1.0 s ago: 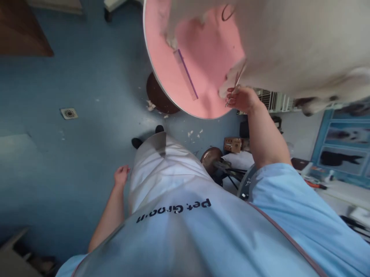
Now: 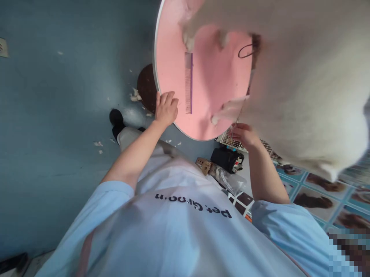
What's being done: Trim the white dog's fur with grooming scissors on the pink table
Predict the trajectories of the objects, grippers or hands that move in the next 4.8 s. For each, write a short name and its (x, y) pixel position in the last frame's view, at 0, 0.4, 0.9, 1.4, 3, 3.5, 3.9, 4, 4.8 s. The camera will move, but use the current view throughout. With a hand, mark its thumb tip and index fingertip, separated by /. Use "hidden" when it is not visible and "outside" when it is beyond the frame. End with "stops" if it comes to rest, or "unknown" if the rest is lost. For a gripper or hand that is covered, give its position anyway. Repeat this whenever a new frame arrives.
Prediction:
metal grooming scissors: (238, 120) (247, 118) (248, 112) (248, 104) (252, 83) stops
left hand: (178, 105)/(180, 102) (181, 97)/(183, 97) (182, 97)/(186, 101) (182, 98)/(186, 102) (182, 97)/(186, 102) (183, 95)/(187, 99) (183, 92)/(187, 95) (183, 92)/(187, 94) (183, 90)/(187, 92)
right hand: (231, 127)/(233, 126) (237, 123)/(241, 123) (239, 114)/(244, 116) (237, 107)/(242, 108) (245, 95)/(250, 93) (246, 89)/(250, 88) (242, 89)/(248, 89) (241, 89)/(247, 89) (238, 92)/(245, 91)

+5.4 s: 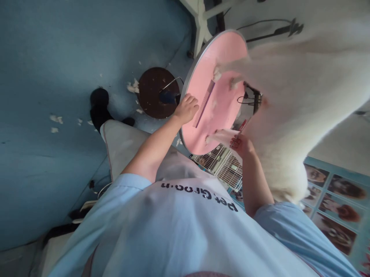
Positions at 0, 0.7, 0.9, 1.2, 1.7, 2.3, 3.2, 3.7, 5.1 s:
metal grooming scissors: (240, 133) (237, 139) (236, 140) (236, 139) (237, 138) (241, 134) (242, 130) (242, 129) (254, 124)
left hand: (196, 108)/(198, 111) (196, 108)/(197, 111) (197, 108)/(197, 111) (197, 109)/(196, 113) (196, 111)/(196, 116) (196, 114)/(196, 119) (196, 113)/(196, 118) (197, 113)/(196, 118) (196, 111)/(195, 116)
right hand: (233, 135)/(235, 137) (232, 142)/(234, 143) (231, 140)/(233, 141) (231, 139)/(233, 140) (230, 138)/(231, 140) (231, 138)/(234, 139) (233, 131)/(236, 133) (233, 129)/(236, 130) (246, 130)/(248, 130)

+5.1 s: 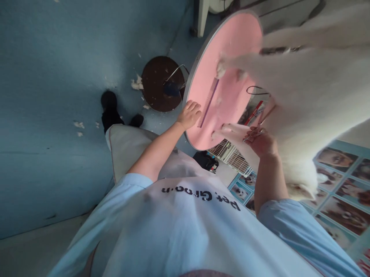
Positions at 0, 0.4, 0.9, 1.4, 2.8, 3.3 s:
metal grooming scissors: (260, 124) (255, 121) (255, 120) (251, 123) (244, 135) (239, 139)
right hand: (250, 130)/(254, 130) (244, 128)/(249, 127) (243, 124)/(247, 125) (242, 124)/(245, 125) (238, 139)/(240, 139) (235, 140)/(238, 140)

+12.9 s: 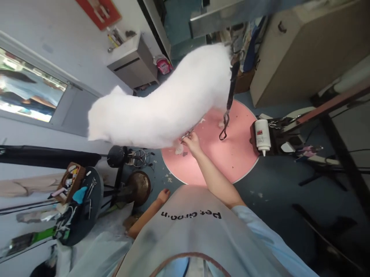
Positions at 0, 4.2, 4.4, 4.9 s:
metal grooming scissors: (188, 134) (167, 149) (165, 147) (162, 149)
right hand: (181, 137)/(185, 134) (159, 151)/(164, 149) (159, 152)/(164, 150) (154, 152)/(159, 150)

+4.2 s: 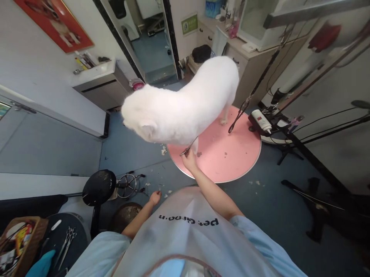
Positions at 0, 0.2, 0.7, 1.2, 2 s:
metal grooming scissors: (188, 149) (187, 147) (185, 149) (179, 149) (186, 142)
left hand: (165, 182)/(164, 186) (158, 166)/(159, 168) (145, 123)/(144, 118) (145, 121)/(143, 118) (150, 119)/(149, 124)
right hand: (180, 154)/(184, 151) (181, 155)/(186, 151) (176, 155)/(181, 152) (172, 152)/(178, 149) (178, 151)/(182, 147)

